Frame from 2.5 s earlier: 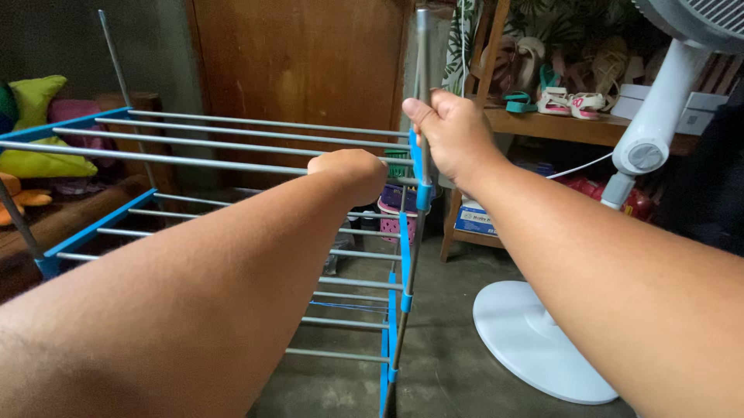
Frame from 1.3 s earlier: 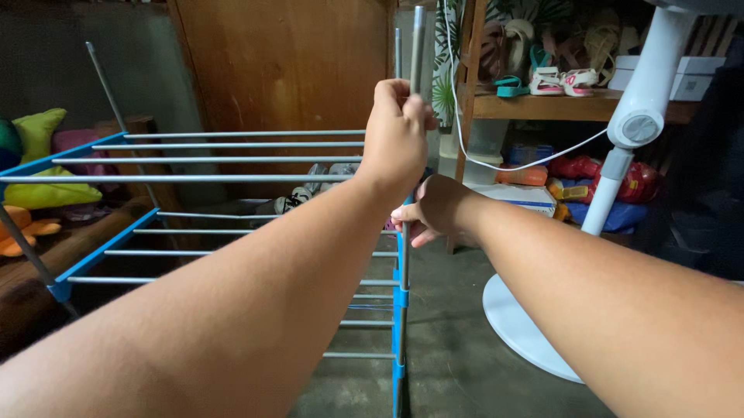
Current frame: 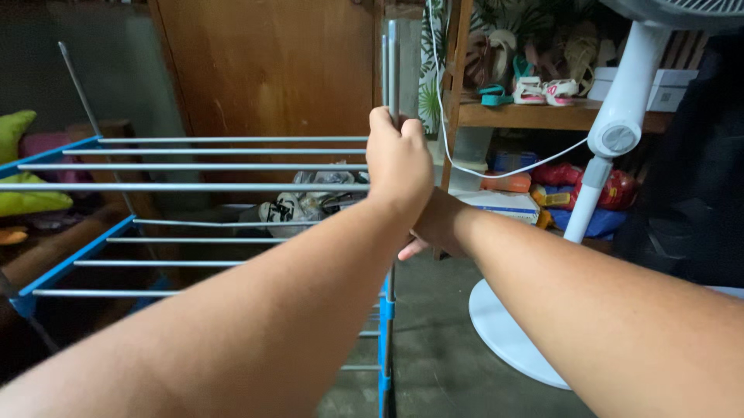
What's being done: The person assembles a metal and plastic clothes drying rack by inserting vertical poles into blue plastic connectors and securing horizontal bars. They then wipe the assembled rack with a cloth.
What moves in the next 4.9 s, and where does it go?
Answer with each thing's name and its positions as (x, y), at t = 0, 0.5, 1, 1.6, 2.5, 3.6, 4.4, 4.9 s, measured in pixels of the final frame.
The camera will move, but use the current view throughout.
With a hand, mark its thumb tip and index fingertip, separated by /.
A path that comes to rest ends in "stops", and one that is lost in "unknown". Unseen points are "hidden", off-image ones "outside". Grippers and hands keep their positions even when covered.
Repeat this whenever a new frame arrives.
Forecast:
metal drying rack with blue connectors: (238, 226) (240, 228) (223, 210) (233, 229) (253, 205) (191, 283) (219, 283) (223, 275)
short gray metal pole: (385, 81) (385, 81) (385, 81) (385, 81) (385, 81) (324, 101) (309, 95) (303, 93)
short gray metal pole: (394, 104) (411, 101) (404, 101) (411, 95) (446, 96) outside outside outside
left hand: (410, 119)/(407, 122) (433, 118)/(418, 130) (434, 120)/(425, 130) (431, 107)/(423, 123) (458, 93)/(455, 122) outside (282, 233)/(288, 179) (284, 224)/(289, 173)
right hand: (380, 221)/(379, 225) (384, 203)/(378, 212) (380, 221)/(380, 226) (385, 217)/(379, 222) (412, 214)/(406, 219) (320, 132)/(334, 132) (277, 89)/(283, 121) (262, 85)/(299, 124)

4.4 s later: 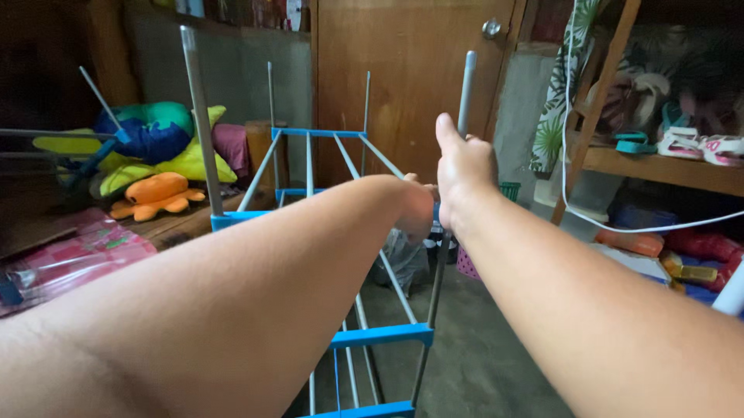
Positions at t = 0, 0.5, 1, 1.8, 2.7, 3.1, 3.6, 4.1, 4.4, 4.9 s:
metal drying rack with blue connectors: (355, 279) (358, 272) (359, 268) (376, 278) (361, 283) (361, 284) (374, 281) (380, 286) stops
short gray metal pole: (463, 125) (457, 124) (464, 129) (449, 131) (460, 138) (461, 137) (461, 137) (459, 142) stops
left hand: (416, 246)/(424, 197) (417, 239)/(425, 192) (425, 230)/(430, 186) (477, 113)/(464, 157) (446, 206)/(451, 205) (446, 187)/(454, 188) (445, 181)/(447, 188) (420, 214)/(428, 207) (413, 215)/(422, 216) (424, 220)/(429, 221)
right hand: (446, 118)/(443, 147) (433, 114)/(459, 151) (465, 170)/(444, 188) (454, 203)/(431, 246) (475, 132)/(452, 145) (528, 114)/(481, 114) (507, 124)/(461, 135) (467, 104)/(449, 148) (469, 86)/(464, 149) (474, 84)/(466, 148)

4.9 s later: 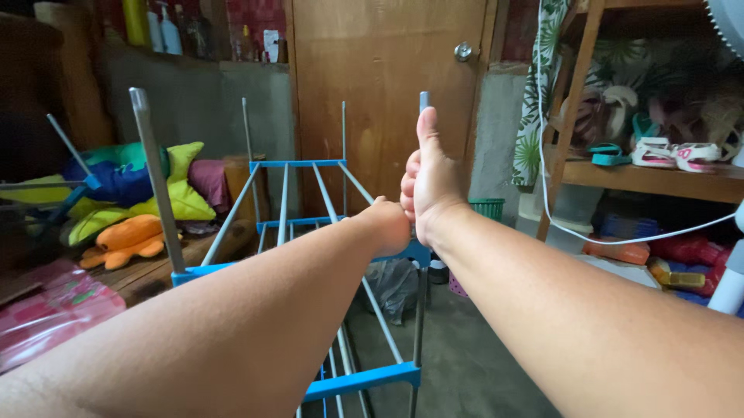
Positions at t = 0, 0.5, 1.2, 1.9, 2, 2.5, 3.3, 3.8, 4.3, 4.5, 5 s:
metal drying rack with blue connectors: (360, 308) (357, 302) (350, 305) (353, 305) (354, 306) (354, 301) (352, 308) (351, 306) (348, 301) (344, 301) (338, 297)
short gray metal pole: (423, 165) (427, 163) (425, 157) (428, 157) (431, 158) (433, 153) (433, 155) (429, 158) (434, 156) (428, 151) (432, 144)
left hand: (400, 240)/(406, 241) (393, 241)/(393, 244) (394, 235)/(393, 238) (406, 239)/(407, 243) (407, 238)/(407, 242) (403, 235)/(401, 239) (408, 233)/(407, 237) (409, 233)/(407, 235) (411, 224)/(410, 228) (410, 226)/(408, 229) (407, 225)/(402, 226)
right hand: (434, 109)/(432, 171) (443, 106)/(440, 173) (443, 108)/(436, 171) (439, 123)/(428, 172) (443, 121)/(438, 175) (448, 122)/(431, 172) (450, 119)/(439, 173) (440, 122)/(424, 171) (454, 117)/(434, 169) (428, 138)/(411, 160) (449, 112)/(437, 170)

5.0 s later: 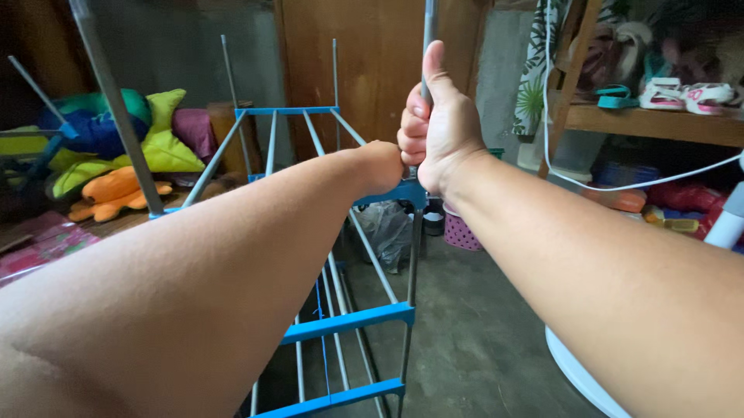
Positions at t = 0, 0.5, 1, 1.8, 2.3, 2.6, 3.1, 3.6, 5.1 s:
metal drying rack with blue connectors: (335, 255) (331, 259) (318, 261) (325, 249) (337, 266) (321, 249) (338, 265) (324, 253) (319, 255)
short gray metal pole: (427, 84) (417, 92) (414, 86) (412, 95) (423, 92) (420, 94) (423, 93) (426, 86) (425, 80)
left hand: (403, 180)/(399, 182) (387, 182)/(395, 185) (423, 99)/(437, 111) (443, 68)/(445, 119) (450, 63)/(461, 127) (440, 71)/(450, 114) (469, 89)/(505, 94) (443, 73)/(459, 113) (441, 58)/(441, 79)
right hand: (445, 43)/(433, 114) (428, 43)/(411, 98) (378, 214)/(372, 200) (382, 212)/(402, 223) (380, 227)/(406, 226) (384, 209)/(404, 226) (382, 229)/(406, 227) (380, 218)/(408, 222) (380, 212)/(402, 219)

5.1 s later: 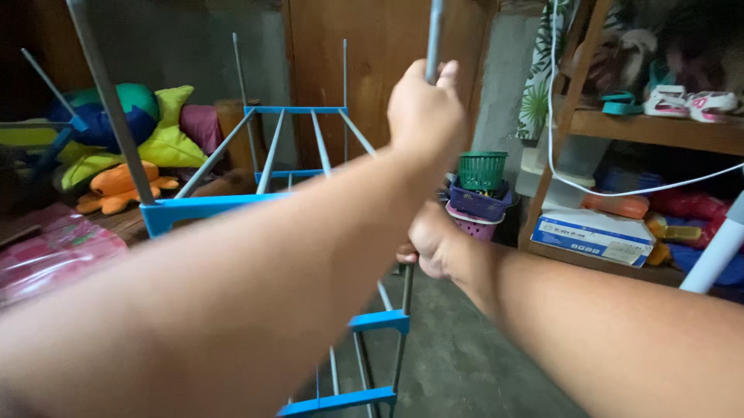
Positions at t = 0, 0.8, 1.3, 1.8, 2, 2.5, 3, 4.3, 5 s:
metal drying rack with blue connectors: (320, 250) (326, 255) (327, 258) (339, 257) (339, 252) (338, 262) (332, 263) (308, 256) (319, 259)
short gray metal pole: (431, 81) (426, 86) (436, 89) (425, 85) (417, 87) (420, 92) (438, 1) (427, 77) (497, 147)
left hand: (448, 60)/(447, 81) (466, 79)/(470, 124) (462, 85)/(472, 139) (450, 123)/(455, 119) (398, 117)/(420, 92) (379, 186)/(377, 178) (380, 189)/(378, 191) (377, 182)/(386, 174) (364, 176)/(361, 182)
right hand: (382, 210)/(403, 218) (380, 219)/(405, 221) (382, 218)/(406, 223) (388, 223)/(394, 217) (431, 146)/(427, 130) (427, 75)/(406, 119) outside/(437, 39) (407, 96)/(411, 106) (487, 132)/(479, 143)

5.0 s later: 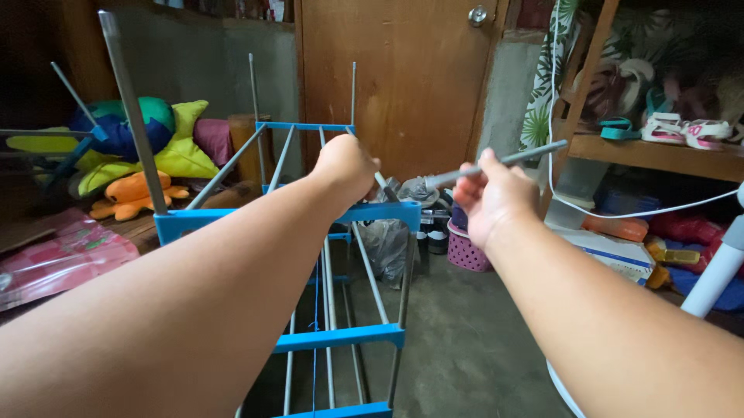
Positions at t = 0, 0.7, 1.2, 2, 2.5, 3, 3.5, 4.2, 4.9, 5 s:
short gray metal pole: (495, 164) (468, 144) (463, 130) (414, 109) (422, 114) (414, 111) (417, 120) (421, 110) stops
left hand: (370, 189)/(367, 195) (353, 195)/(355, 197) (370, 197)/(367, 202) (396, 192)/(369, 194) (396, 192)/(370, 196) (394, 192)/(368, 193) (398, 195)/(370, 194) (397, 189)/(373, 193) stops
right hand: (485, 150)/(479, 160) (461, 142)/(462, 152) (447, 129)/(447, 139) (396, 129)/(404, 132) (406, 132)/(412, 140) (409, 154)/(400, 151) (403, 161)/(405, 159) (409, 169)/(405, 167) (404, 158)/(396, 135) (408, 133)/(395, 123)

